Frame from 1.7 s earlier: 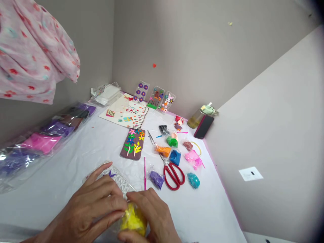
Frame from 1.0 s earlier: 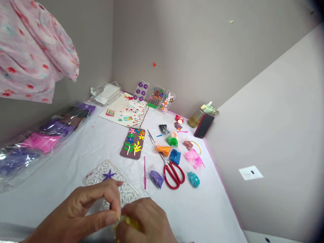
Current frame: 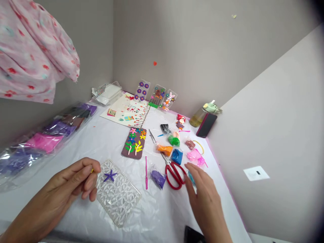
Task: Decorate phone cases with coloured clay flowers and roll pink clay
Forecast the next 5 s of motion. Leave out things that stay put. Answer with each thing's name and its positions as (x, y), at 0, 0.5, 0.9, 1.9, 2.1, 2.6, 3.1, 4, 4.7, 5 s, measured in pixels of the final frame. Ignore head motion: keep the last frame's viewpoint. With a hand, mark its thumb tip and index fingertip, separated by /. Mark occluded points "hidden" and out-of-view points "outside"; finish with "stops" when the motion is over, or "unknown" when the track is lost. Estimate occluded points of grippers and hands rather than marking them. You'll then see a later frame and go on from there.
small yellow clay ball: (93, 171) (90, 167) (92, 167) (98, 166) (99, 167) (107, 171) (109, 172) (109, 171) (110, 174) (111, 174)
left hand: (93, 164)/(96, 175) (98, 168)/(95, 169) (97, 168)/(90, 184) (106, 167)/(102, 168) (109, 168)/(98, 177) (111, 173)/(109, 173) (110, 173)/(112, 173) (109, 173)/(112, 171) (109, 175)/(112, 175) (109, 175)/(111, 175)
right hand: (187, 176)/(184, 166) (126, 180)/(119, 183) (123, 184)/(116, 188) stops

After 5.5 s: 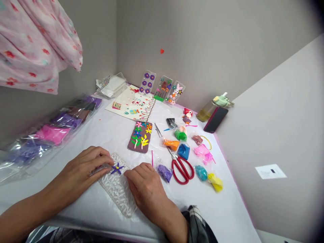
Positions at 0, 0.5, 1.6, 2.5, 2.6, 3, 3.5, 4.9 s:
purple clay flower: (117, 169) (117, 169) (138, 167) (137, 170) (136, 171) (135, 176) (134, 175) (133, 172)
small yellow clay ball: (117, 168) (117, 168) (138, 167) (137, 170) (136, 171) (133, 176) stops
left hand: (112, 168)/(114, 167) (115, 168)/(116, 166) (133, 169)/(133, 170) (129, 170)/(129, 169) (129, 172)/(132, 170) (130, 175)/(135, 175) (130, 174)/(135, 175) (131, 172)/(129, 167)
right hand: (131, 178)/(124, 180) (130, 177)/(123, 177) (135, 172)/(139, 159) (138, 170)/(139, 167) (137, 171)/(138, 168) (134, 176)/(136, 169) (132, 179)/(134, 170) (134, 174)/(136, 171)

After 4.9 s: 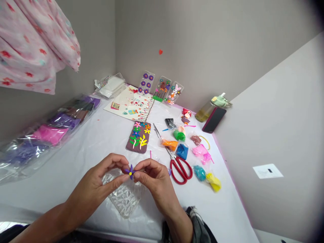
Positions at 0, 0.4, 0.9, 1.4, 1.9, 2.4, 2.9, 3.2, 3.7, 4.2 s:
left hand: (129, 172)/(127, 167) (130, 172)/(129, 166) (129, 170)/(130, 168) (129, 170)/(131, 168) (129, 171)/(131, 169) (127, 166)/(126, 168) (126, 167)/(127, 168) (126, 174)/(127, 173) (125, 173)/(126, 174) (123, 173)/(126, 175)
right hand: (131, 174)/(134, 171) (130, 173)/(133, 173) (128, 177)/(131, 172) (133, 171)/(130, 172) (130, 175)/(128, 174) (127, 179)/(134, 177) (135, 171)/(133, 172) (134, 172)/(133, 173) (133, 174)/(132, 174) (133, 175)/(131, 174)

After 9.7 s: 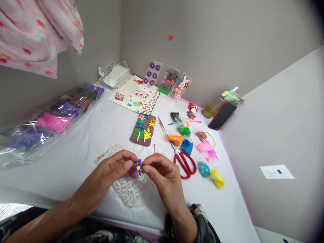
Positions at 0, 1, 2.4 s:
small yellow clay ball: (138, 168) (137, 164) (132, 167)
right hand: (141, 166)/(142, 167) (136, 172)/(143, 159) (176, 159)/(172, 159)

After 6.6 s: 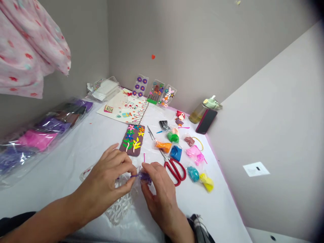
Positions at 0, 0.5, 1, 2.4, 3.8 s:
bag of purple clay: (145, 177) (148, 178) (151, 179) stops
small purple clay piece: (134, 175) (119, 179) (115, 194) (97, 181) (107, 199)
left hand: (131, 173)/(133, 178) (118, 181)/(119, 182) (113, 196)/(115, 200) (93, 182)/(93, 187) (107, 198)/(106, 202)
right hand: (147, 177)/(141, 166) (139, 185)/(139, 169) (115, 197)/(109, 192) (121, 172)/(117, 174) (106, 204)/(101, 203)

